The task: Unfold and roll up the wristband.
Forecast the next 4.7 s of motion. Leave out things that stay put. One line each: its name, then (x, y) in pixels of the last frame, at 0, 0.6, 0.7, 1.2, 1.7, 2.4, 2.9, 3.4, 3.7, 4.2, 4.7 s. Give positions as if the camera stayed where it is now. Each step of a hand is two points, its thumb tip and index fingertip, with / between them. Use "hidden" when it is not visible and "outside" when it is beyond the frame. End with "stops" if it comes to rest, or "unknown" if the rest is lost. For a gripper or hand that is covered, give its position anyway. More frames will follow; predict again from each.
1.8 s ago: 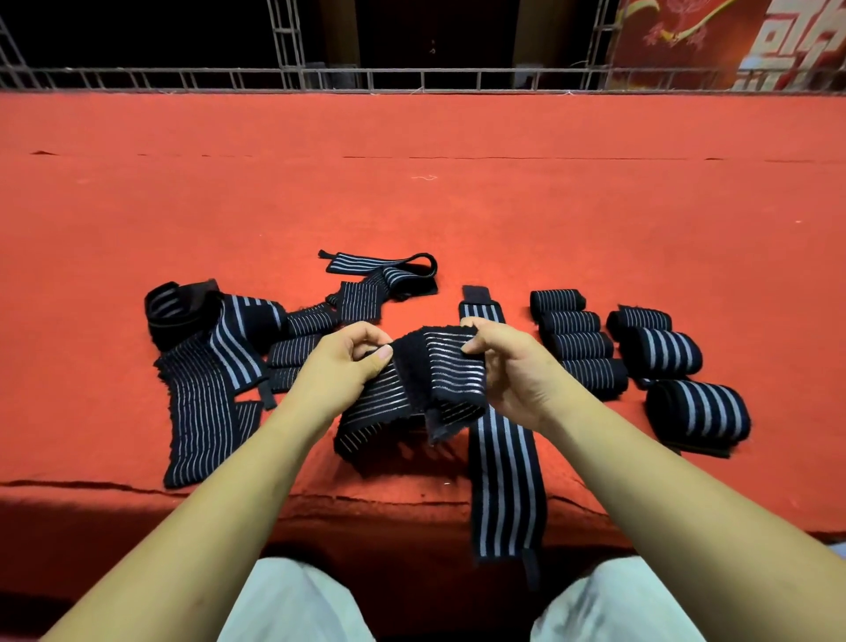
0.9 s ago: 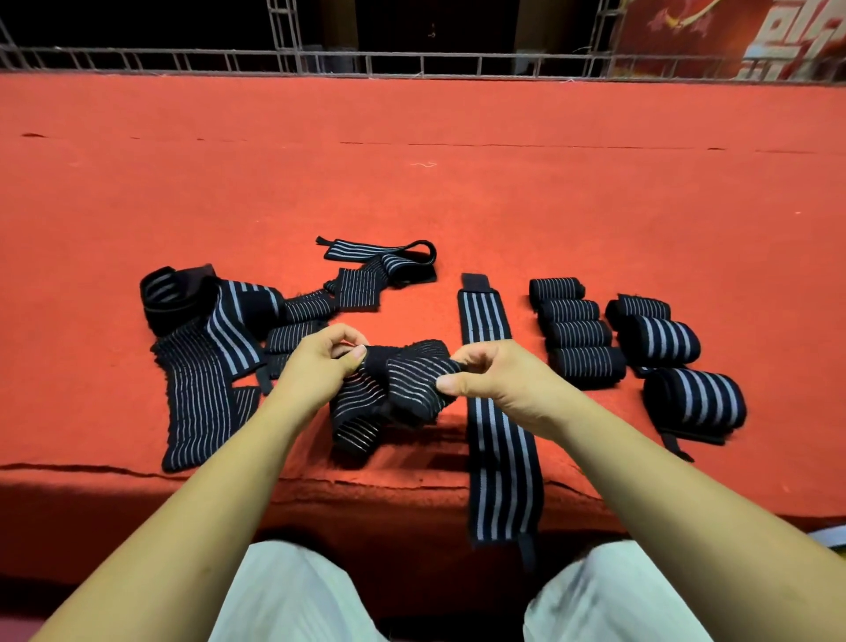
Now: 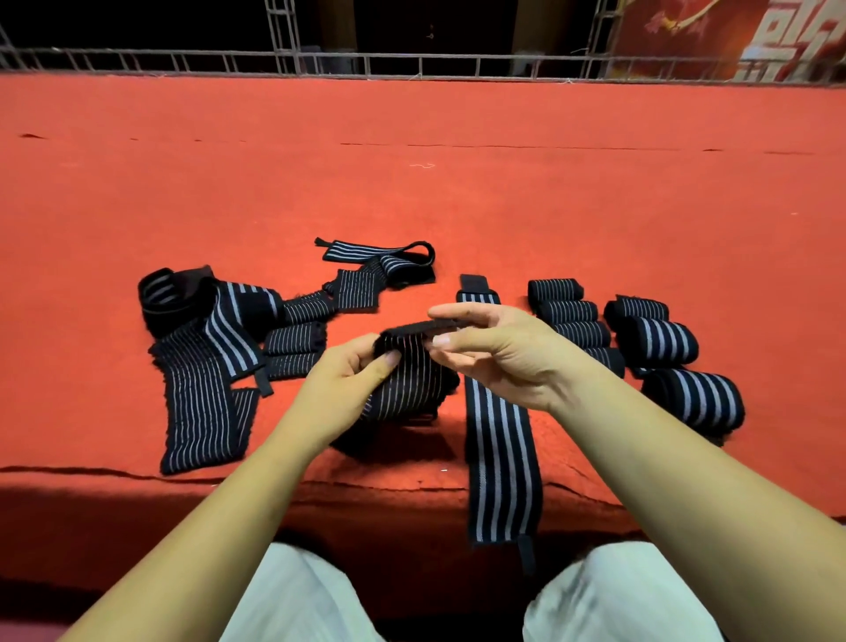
black pinstriped wristband with end tab: (410, 371) (381, 350) (374, 338) (369, 370) (368, 376) (382, 401) (377, 471) stops
black pinstriped wristband with velcro patch: (364, 430) (430, 380) (430, 380) (430, 380) (430, 380) (470, 312) (448, 366) (439, 376) (428, 368) (452, 378) (454, 372)
left hand: (398, 351)/(415, 339) (387, 380)/(395, 344) (380, 387)/(386, 348) (368, 386)/(357, 407) (363, 396)/(356, 376) (368, 406)/(352, 391) (386, 345)/(416, 369) (387, 368)/(394, 375) (371, 373)/(374, 380) (422, 317)/(431, 331) (442, 375)/(453, 368)
right hand: (436, 349)/(425, 318) (439, 267)/(447, 274) (439, 261)/(448, 267) (417, 265)/(421, 268) (408, 317)/(422, 308) (475, 304)/(474, 296) (454, 340)/(446, 340) (469, 341)/(464, 339) (495, 320)/(495, 325) (449, 300)/(446, 297) (505, 264)/(510, 267)

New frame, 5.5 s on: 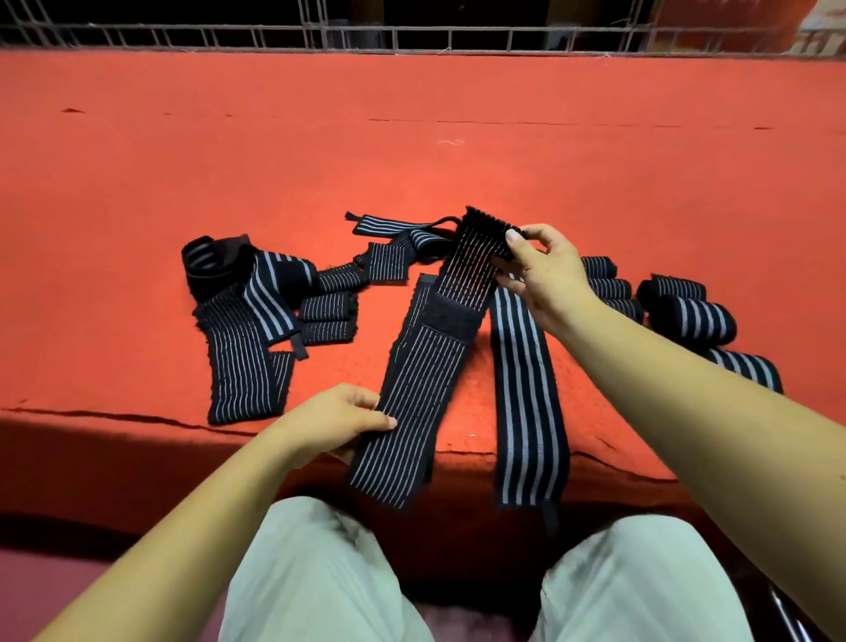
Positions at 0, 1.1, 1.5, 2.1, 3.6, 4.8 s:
black pinstriped wristband with end tab: (412, 311) hidden hidden (412, 190) (425, 332) (451, 322)
black pinstriped wristband with velcro patch: (434, 355) (421, 378) (418, 363) (419, 339) (429, 327) (452, 313)
left hand: (396, 421)/(397, 431) (422, 267)/(420, 289) (418, 264)/(422, 265) (392, 201)/(417, 204) (441, 181)/(462, 168) (451, 184)/(462, 188)
right hand: (507, 237)/(510, 239) (456, 277)/(458, 279) (460, 254)/(459, 257) (466, 209)/(459, 214) (484, 173)/(474, 169) (480, 207)/(478, 181)

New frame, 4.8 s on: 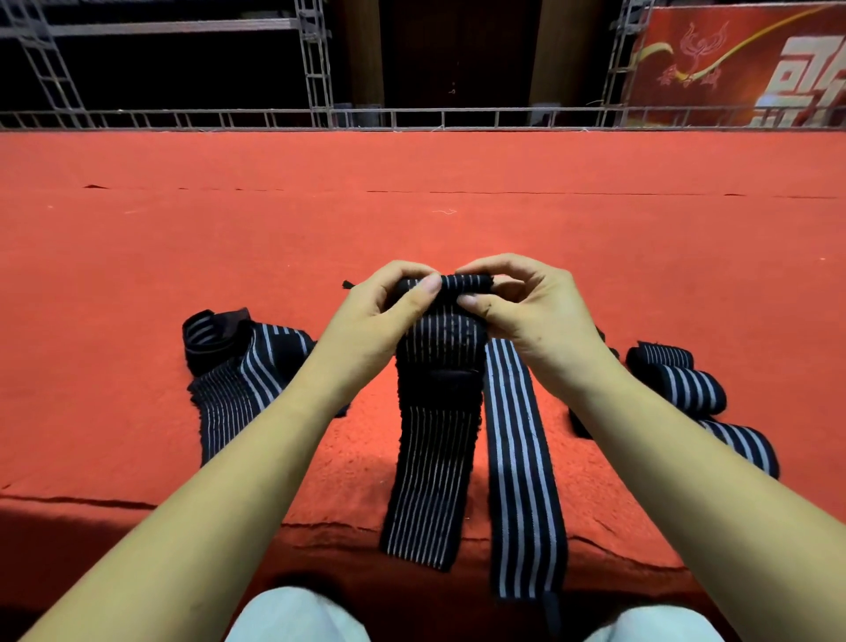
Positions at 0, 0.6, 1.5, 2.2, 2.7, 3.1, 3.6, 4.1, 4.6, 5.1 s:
black pinstriped wristband with end tab: (436, 410) (441, 400) (446, 391) (454, 360) (452, 371) (455, 374) (471, 370) (521, 409) (630, 461) (627, 452)
black pinstriped wristband with velcro patch: (436, 404) (439, 406) (444, 417) (453, 395) (447, 405) (447, 410) (466, 405) (516, 430) hidden hidden
left hand: (433, 282)/(444, 283) (446, 282)/(448, 290) (437, 301)/(445, 303) (446, 319)/(451, 304) (452, 312)/(456, 307) (450, 305)/(466, 313) (457, 333)/(468, 332) (506, 383)/(511, 386) (605, 458)/(606, 434) (571, 436)/(566, 429)
right hand: (462, 300)/(458, 277) (462, 302)/(467, 279) (476, 328)/(461, 282) (473, 335)/(468, 298) (473, 341)/(468, 308) (476, 352)/(477, 310) (484, 363)/(483, 328) (529, 387)/(519, 366) (643, 468)/(640, 434) (656, 442)/(655, 410)

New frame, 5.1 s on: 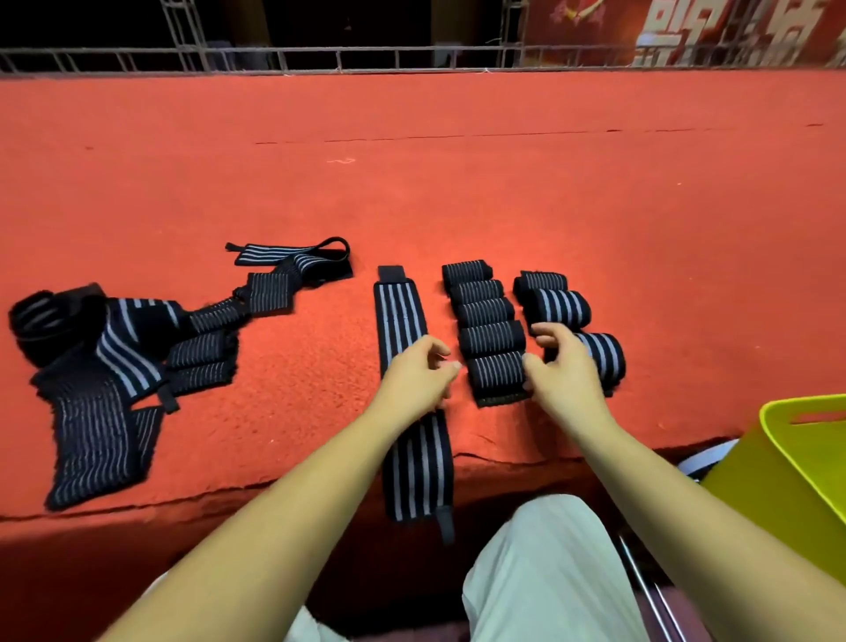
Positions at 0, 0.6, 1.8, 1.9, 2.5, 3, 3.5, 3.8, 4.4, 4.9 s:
black pinstriped wristband with end tab: (201, 360) (201, 360) (252, 344) (261, 341) (281, 330) (296, 355) (322, 346) (304, 337) (303, 357) (305, 348)
black pinstriped wristband with velcro patch: (215, 316) (215, 316) (158, 329) (164, 344) (233, 390) (228, 368) (232, 358) (137, 378) stops
left hand: (452, 365)/(448, 358) (147, 409)/(134, 382) (150, 399)/(145, 389) (172, 369)/(179, 364) (254, 322)/(275, 341) (271, 338)/(283, 344) (211, 330)/(209, 331) (280, 328)/(284, 301) (301, 379)/(303, 376) (304, 387)/(304, 378)
right hand: (526, 357)/(525, 328) (251, 380)/(256, 361) (265, 348)/(280, 331) (278, 344)/(290, 325) (294, 342)/(281, 326) (306, 337)/(320, 342) (356, 325)/(353, 331) (336, 325)/(331, 311) (336, 326)/(351, 321) (343, 296)/(350, 292)

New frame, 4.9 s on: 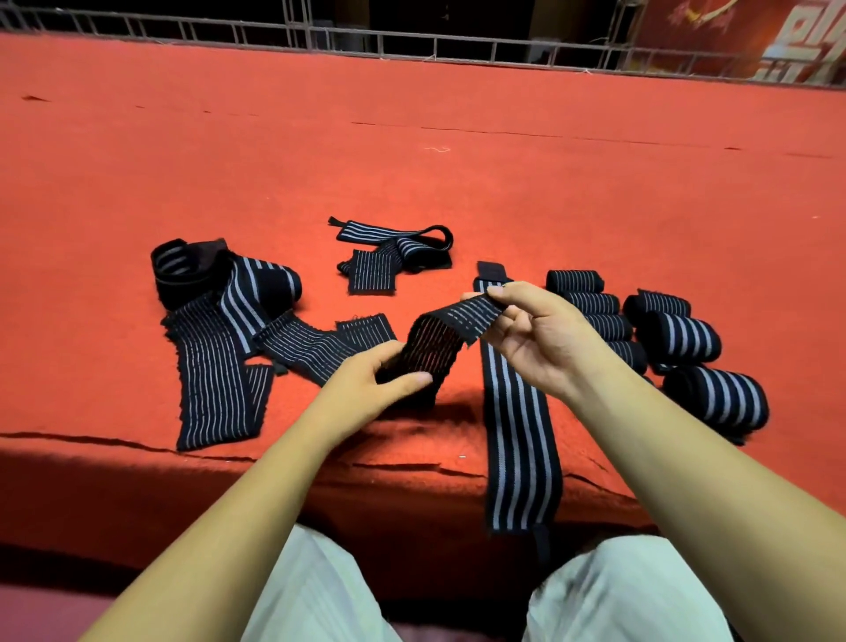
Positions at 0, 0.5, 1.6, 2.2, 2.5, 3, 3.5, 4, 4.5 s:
black pinstriped wristband with end tab: (439, 339) (445, 328) (469, 367) (450, 359) (449, 374) (449, 375) (456, 390) (450, 412) (450, 412)
black pinstriped wristband with velcro patch: (321, 345) (332, 335) (325, 344) (325, 344) (325, 344) (325, 344) (325, 344) (344, 339) (343, 330)
left hand: (428, 377)/(420, 367) (322, 329)/(324, 329) (462, 394)/(480, 378) (425, 382)/(423, 381) (431, 380)/(421, 378) (445, 381)/(432, 380) (448, 455)/(449, 451) (338, 342)/(327, 330) (330, 323)/(332, 323)
right hand: (487, 292)/(497, 289) (548, 282)/(553, 283) (486, 294)/(487, 287) (472, 259)/(477, 255) (466, 292)/(477, 288) (457, 353)/(464, 330) (462, 356)/(468, 334) (414, 352)/(426, 324) (374, 335)/(383, 334)

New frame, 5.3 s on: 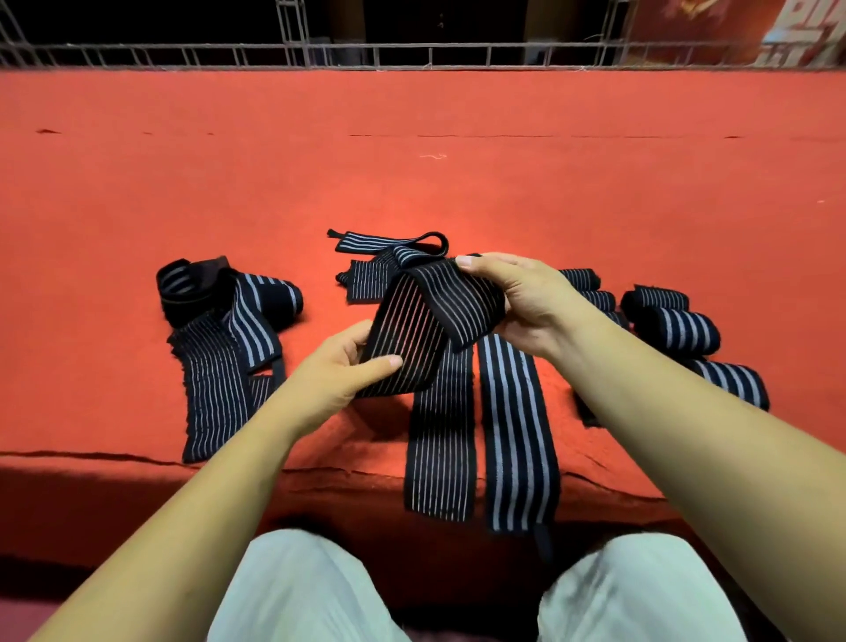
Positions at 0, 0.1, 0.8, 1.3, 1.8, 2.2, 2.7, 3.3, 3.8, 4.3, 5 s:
black pinstriped wristband with velcro patch: (427, 315) (430, 316) (391, 311) (383, 308) (384, 288) (421, 297) (453, 362) (449, 389) (451, 402) (451, 384) (450, 381)
left hand: (397, 359)/(408, 339) (397, 373)/(407, 354) (365, 290)/(383, 282) (337, 295)/(329, 296) (359, 338)/(367, 318) (397, 336)/(383, 345) (431, 441)/(435, 438) (423, 336)/(414, 347) (436, 281)/(425, 291) (432, 264)/(441, 278) (434, 268)/(440, 273)
right hand: (456, 266)/(455, 266) (464, 267)/(466, 266) (427, 284)/(433, 298) (415, 330)/(417, 320) (441, 256)/(435, 241) (480, 240)/(485, 240) (503, 245)/(505, 244) (471, 279)/(468, 272) (461, 292)/(463, 290) (461, 281)/(459, 280) (462, 273)/(461, 280)

